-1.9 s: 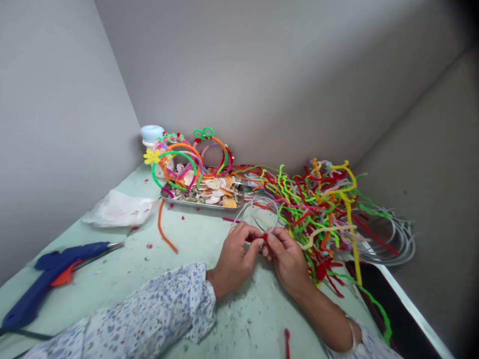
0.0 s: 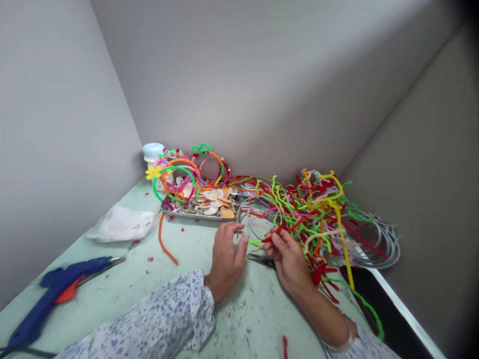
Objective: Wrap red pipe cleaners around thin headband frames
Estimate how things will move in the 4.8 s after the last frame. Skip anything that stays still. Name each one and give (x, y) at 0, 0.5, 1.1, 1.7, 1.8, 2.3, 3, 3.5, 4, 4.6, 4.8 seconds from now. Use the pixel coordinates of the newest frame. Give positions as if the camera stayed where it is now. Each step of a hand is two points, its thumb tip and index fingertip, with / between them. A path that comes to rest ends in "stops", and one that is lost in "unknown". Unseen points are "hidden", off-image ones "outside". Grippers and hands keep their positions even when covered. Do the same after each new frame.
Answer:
thin headband frame with red and green wrapped end: (258, 218) (255, 221) (249, 218) (249, 217) (250, 216) (249, 217) (252, 223) (255, 226) stops
long red pipe cleaner: (285, 349) (285, 349) (285, 349) (286, 326) (286, 323) (232, 257) (233, 260) (235, 282) (236, 287) (239, 291) (240, 292)
left hand: (244, 236)/(244, 228) (236, 228)/(240, 238) (230, 223)/(236, 229) (231, 223)/(236, 229) (231, 223)/(236, 229) (232, 224)/(237, 228) (230, 225)/(227, 220) (256, 247)/(258, 249) (256, 250)/(258, 254) (258, 251)/(258, 255) (259, 254)/(261, 258)
right hand: (272, 234)/(272, 232) (269, 234)/(268, 231) (265, 275)/(268, 277) outside outside (269, 231)/(269, 234) (269, 236)/(264, 231) (266, 242)/(263, 233) (271, 237)/(268, 239) (277, 234)/(272, 234) (272, 237)/(269, 242)

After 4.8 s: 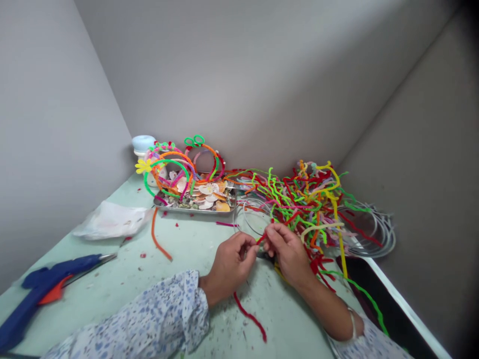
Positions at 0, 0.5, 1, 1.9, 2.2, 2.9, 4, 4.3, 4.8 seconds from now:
long red pipe cleaner: (236, 286) (246, 266) (246, 262) (268, 232) (273, 236) (271, 225) (283, 222) (275, 204) (272, 197)
left hand: (256, 247)/(257, 251) (261, 240)/(269, 255) (260, 242)/(265, 255) (263, 241)/(275, 261) (271, 253)/(283, 280) (268, 250)/(269, 260) (270, 254)/(268, 249) (259, 232)/(258, 227) (251, 220)/(262, 234)
right hand: (269, 230)/(265, 235) (284, 216)/(280, 223) (275, 220)/(268, 226) (301, 202)/(297, 210) (288, 197)/(289, 203) (291, 184)/(291, 194) (306, 181)/(306, 189) (303, 181)/(293, 189) (262, 210)/(267, 221)

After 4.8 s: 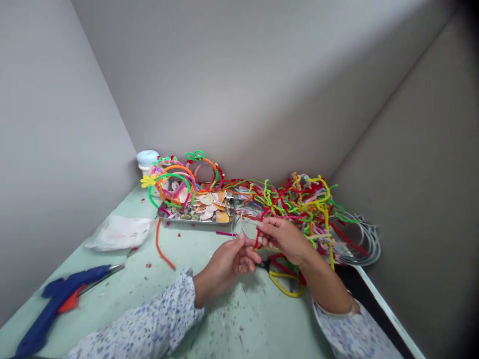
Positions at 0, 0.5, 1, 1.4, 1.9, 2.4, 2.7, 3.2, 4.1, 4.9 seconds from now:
long red pipe cleaner: (266, 212) (265, 213) (264, 214) (262, 214) (275, 233) (284, 253) (255, 260) (255, 264) (258, 266) (268, 260)
left hand: (247, 234)/(257, 245) (256, 246)/(255, 250) (243, 228)/(260, 243) (255, 243)/(258, 251) (265, 257)/(268, 265) (267, 265)/(278, 266) (267, 262)/(272, 271) (267, 266)/(270, 280) (266, 272)/(271, 286) (272, 284)/(276, 289)
right hand: (257, 224)/(261, 234) (257, 223)/(261, 232) (257, 219)/(260, 229) (255, 223)/(257, 232) (293, 200)/(288, 206) (283, 209)/(280, 218) (263, 221)/(262, 228) (277, 216)/(276, 216) (279, 215)/(277, 219) (289, 205)/(287, 214)

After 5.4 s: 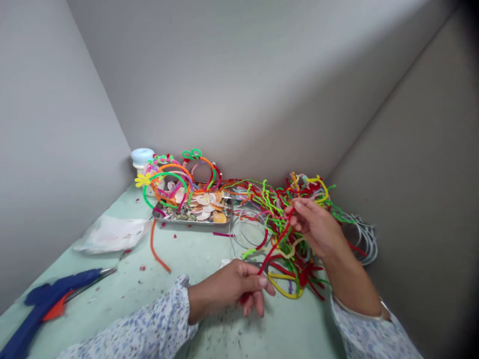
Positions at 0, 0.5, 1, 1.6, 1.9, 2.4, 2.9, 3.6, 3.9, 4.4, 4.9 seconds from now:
thin headband frame with red and green wrapped end: (249, 229) (249, 229) (248, 229) (246, 220) (246, 221) (238, 228) (234, 228) (232, 254) (229, 259) (225, 269) (226, 269)
long red pipe cleaner: (269, 255) (260, 245) (293, 248) (311, 246) (307, 267) (298, 291) (293, 285) (311, 265) (302, 263) (296, 255) (287, 247)
left hand: (270, 278)/(273, 295) (258, 251)/(266, 272) (228, 228)/(231, 238) (229, 233)/(233, 242) (244, 252)/(244, 251) (247, 247)/(251, 246) (249, 253)/(250, 244) (239, 239)/(239, 239) (240, 240)/(240, 242) (241, 244)/(240, 246) (242, 247)/(245, 249)
right hand: (294, 202)/(293, 203) (278, 219)/(269, 214) (267, 219)/(267, 221) (266, 214)/(270, 217) (265, 223)/(269, 226) (258, 239)/(262, 240) (255, 240)/(258, 241) (260, 241)/(268, 251) (257, 242)/(263, 243) (255, 242)/(251, 247) (254, 244)/(251, 250)

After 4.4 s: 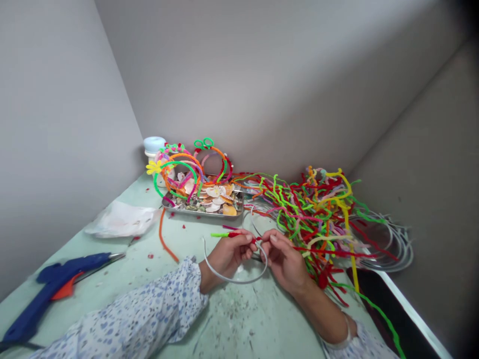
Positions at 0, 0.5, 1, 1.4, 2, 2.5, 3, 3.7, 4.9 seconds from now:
thin headband frame with red and green wrapped end: (237, 262) (237, 262) (236, 248) (239, 237) (245, 228) (248, 241) (243, 232) (242, 224) (242, 232)
long red pipe cleaner: (318, 252) (307, 243) (309, 251) (323, 268) (327, 266) (324, 263) (311, 256) (319, 259) (282, 296)
right hand: (270, 236)/(265, 241) (269, 238)/(265, 244) (263, 240)/(259, 239) (259, 240)/(261, 238) (262, 236)/(262, 243) (260, 237)/(259, 237) (259, 239)/(255, 235) (262, 235)/(257, 232) (260, 243)/(254, 242)

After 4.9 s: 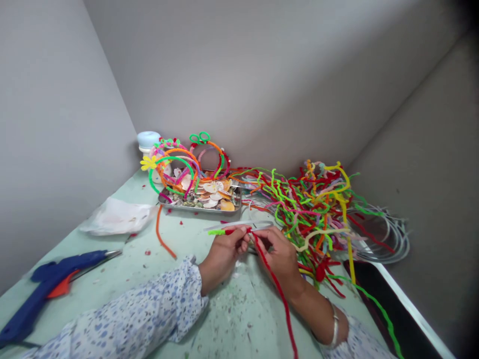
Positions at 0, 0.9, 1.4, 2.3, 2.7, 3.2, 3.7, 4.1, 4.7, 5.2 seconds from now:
thin headband frame with red and green wrapped end: (239, 226) (243, 229) (246, 230) (250, 235) (249, 232) (241, 215) (243, 229) (237, 219) (234, 224) (241, 235)
long red pipe cleaner: (280, 289) (270, 290) (264, 293) (273, 245) (267, 234) (235, 208) (242, 208) (272, 201) (276, 203) (276, 207)
left hand: (251, 229)/(250, 232) (249, 230)/(251, 232) (252, 232)/(251, 233) (256, 237)/(255, 239) (256, 235)/(253, 240) (249, 231)/(250, 231) (256, 239)/(257, 239) (253, 234)/(255, 232) (250, 231)/(248, 229) (248, 227)/(246, 226)
right hand: (258, 237)/(252, 237) (257, 239)/(251, 236) (257, 239)/(250, 234) (262, 235)/(259, 233) (259, 236)/(255, 235) (273, 230)/(268, 221) (263, 238)/(252, 230) (263, 233)/(255, 230) (259, 235)/(252, 235) (258, 238)/(248, 232)

